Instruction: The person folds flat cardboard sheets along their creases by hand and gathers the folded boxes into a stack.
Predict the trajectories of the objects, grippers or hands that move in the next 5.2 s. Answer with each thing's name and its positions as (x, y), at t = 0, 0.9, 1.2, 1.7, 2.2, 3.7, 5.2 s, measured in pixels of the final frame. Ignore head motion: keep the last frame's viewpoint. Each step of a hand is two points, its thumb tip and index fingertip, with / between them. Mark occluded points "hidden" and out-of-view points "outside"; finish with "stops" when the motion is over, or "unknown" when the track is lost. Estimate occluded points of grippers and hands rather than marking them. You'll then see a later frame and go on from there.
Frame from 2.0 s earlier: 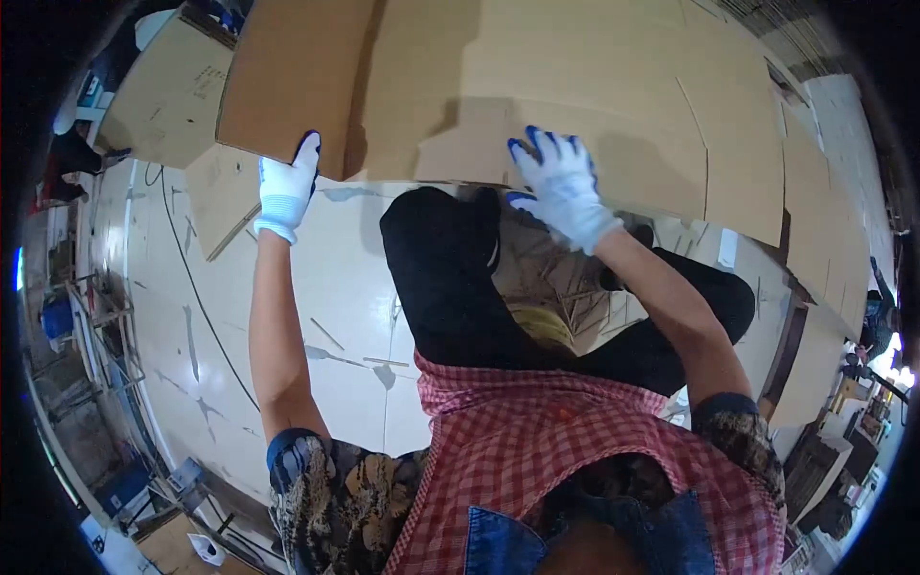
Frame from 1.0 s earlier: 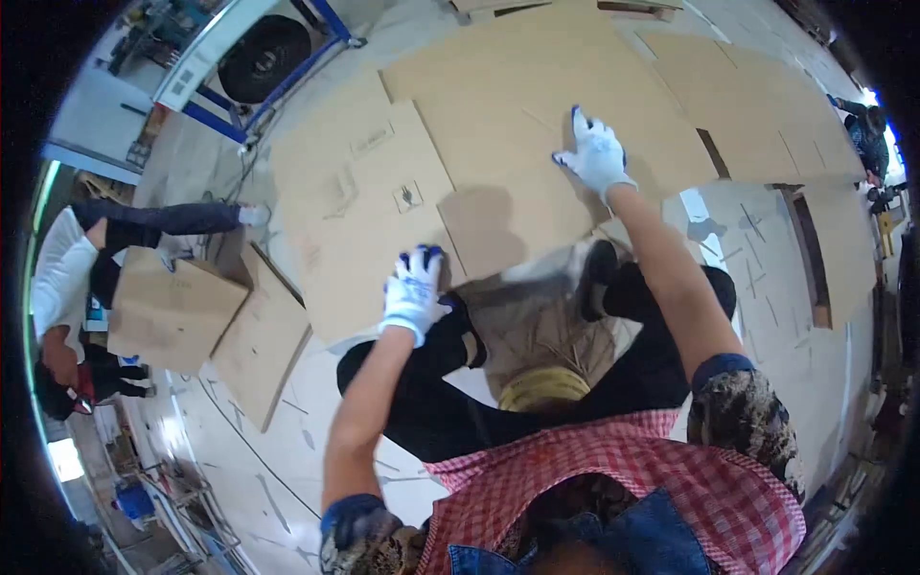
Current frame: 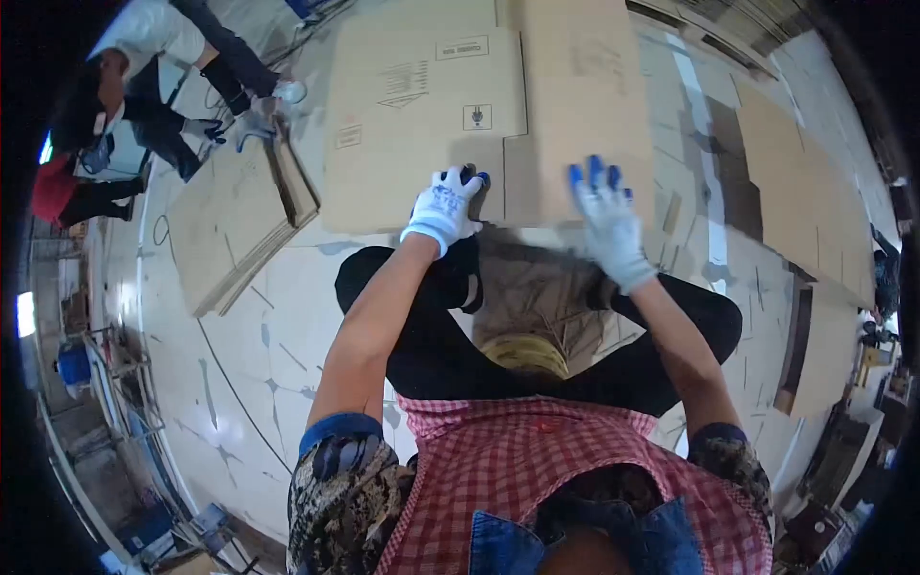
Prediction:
printed cardboard box sheet: (489, 101) (480, 92) (470, 105) (472, 107) (474, 111) (524, 96) (497, 92)
left hand: (479, 229)/(484, 184) (516, 152)/(514, 142) (516, 149)/(518, 139) (330, 105)/(324, 118) (322, 97)/(328, 117) (561, 124)/(572, 95) (356, 55)/(384, 41)
right hand: (592, 216)/(584, 171) (575, 50)/(580, 20) (521, 57)/(532, 35) (612, 80)/(625, 75) (610, 79)/(623, 75) (631, 133)/(668, 115) (628, 297)/(620, 267)

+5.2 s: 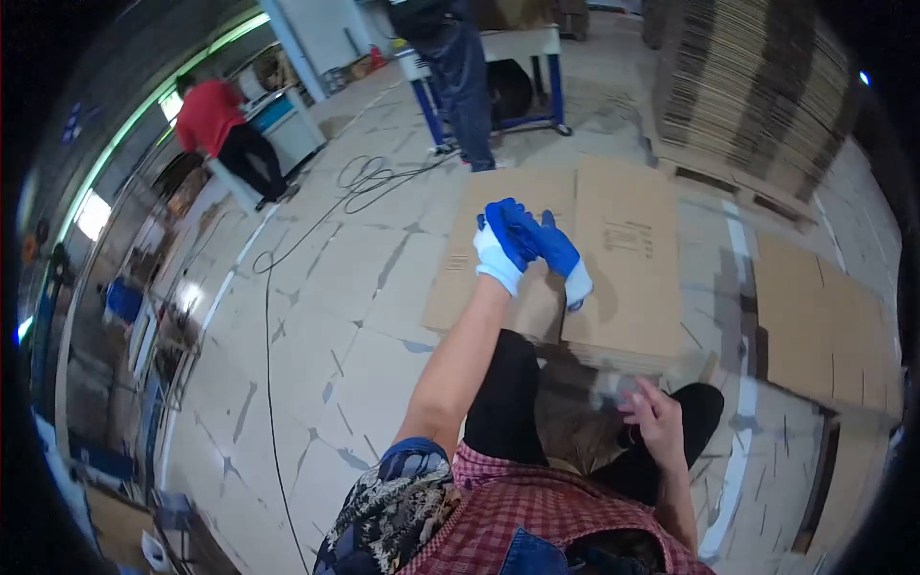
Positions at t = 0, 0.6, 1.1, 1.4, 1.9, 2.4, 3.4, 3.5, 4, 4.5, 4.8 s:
left hand: (490, 206)/(508, 201) (574, 258)/(578, 256) (594, 281)/(602, 276) (573, 289)/(585, 282) (567, 303)/(571, 288) (605, 303)/(614, 298) (602, 322)/(610, 315) (611, 319)/(618, 313) (593, 313)/(603, 304) (554, 277)/(558, 258) (552, 266)/(557, 253)
right hand: (636, 399)/(634, 380) (615, 351)/(616, 334) (775, 409)/(770, 276) (754, 384)/(758, 224) (780, 382)/(760, 48) (702, 428)/(744, 148) unknown

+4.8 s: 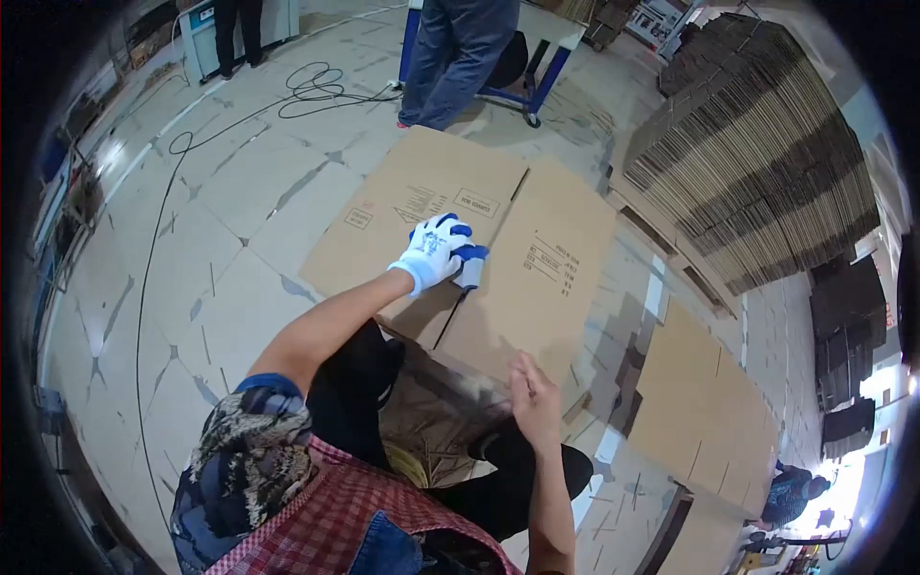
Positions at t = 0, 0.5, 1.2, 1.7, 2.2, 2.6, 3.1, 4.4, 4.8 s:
printed cardboard box sheet: (704, 410) (704, 410) (704, 410) (704, 410) (704, 410) (704, 410) (704, 410) (677, 353) (553, 253)
blue and white work glove: (467, 262) (524, 334) (508, 419) (540, 432) (523, 420) hidden hidden hidden hidden
left hand: (458, 263)/(469, 250) (498, 333)/(515, 309) (519, 414)/(528, 402) (524, 457)/(533, 446) (536, 503)/(549, 491) (537, 526)/(552, 516) (507, 404)/(516, 397) (452, 337)/(465, 328) (358, 245)/(358, 238)
right hand: (511, 374)/(516, 351) (531, 373)/(534, 347) (528, 443)/(524, 434) (550, 436)/(548, 412) (552, 386)/(520, 361) (604, 422)/(567, 374) (624, 430)/(649, 432) (655, 451)/(654, 430) (472, 333)/(460, 316)

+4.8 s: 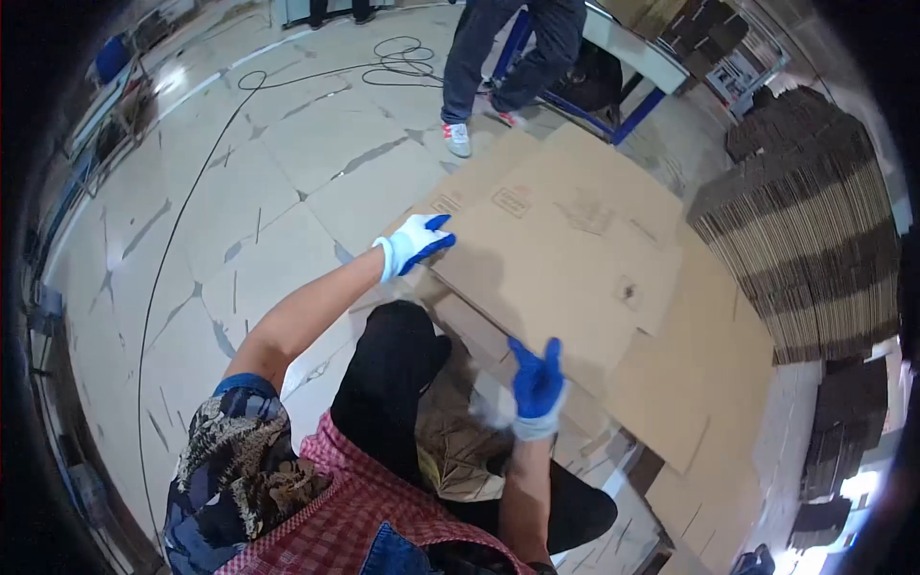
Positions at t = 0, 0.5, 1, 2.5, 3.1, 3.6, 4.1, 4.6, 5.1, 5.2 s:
printed cardboard box sheet: (632, 295) (593, 297) (581, 307) (541, 279) (545, 271) (543, 276) (559, 284) (561, 280) hidden hidden
left hand: (457, 237)/(453, 229) (404, 229)/(397, 218) (401, 228)/(403, 216) (473, 348)/(503, 319) (543, 314)/(552, 304) (541, 312)/(547, 306) (544, 313)/(554, 305) (524, 354)/(515, 376) (519, 322)/(528, 342) (521, 317)/(529, 333)
right hand: (553, 357)/(541, 336) (470, 320)/(451, 310) (458, 313)/(432, 308) (535, 393)/(541, 359) (620, 364)/(638, 351) (645, 349)/(649, 363) (627, 385)/(636, 390) (577, 401)/(596, 405) (597, 414)/(600, 410) (605, 414)/(615, 422)

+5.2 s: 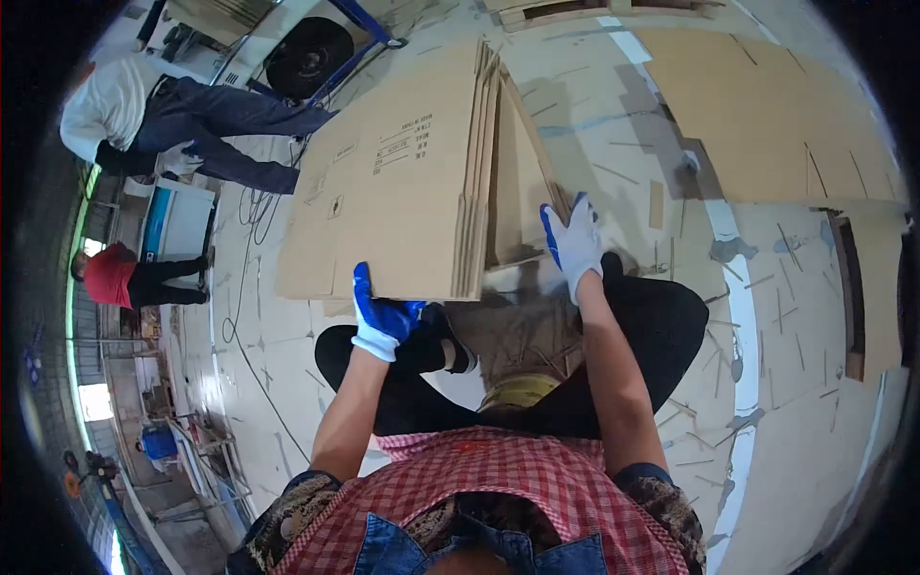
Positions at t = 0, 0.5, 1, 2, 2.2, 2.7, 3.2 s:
bundle of folded cardboard boxes: (395, 187) (384, 204) (378, 210) (314, 372) (304, 369) (303, 381) (305, 386)
bundle of folded cardboard boxes: (515, 180) (494, 212) (476, 235) (321, 142) (317, 151) (303, 116) (272, 37)
left hand: (362, 267)/(397, 256) (331, 287)/(361, 274) (309, 288)/(333, 270) (277, 469)/(293, 446) (287, 473)/(303, 449) (303, 475)/(317, 451) (305, 471)/(318, 449)
right hand: (544, 209)/(583, 195) (498, 265)/(542, 246) (487, 267)/(485, 261) (372, 101)/(371, 100) (355, 89)/(354, 90) (397, 16)/(384, 10) (458, 92)/(426, 105)

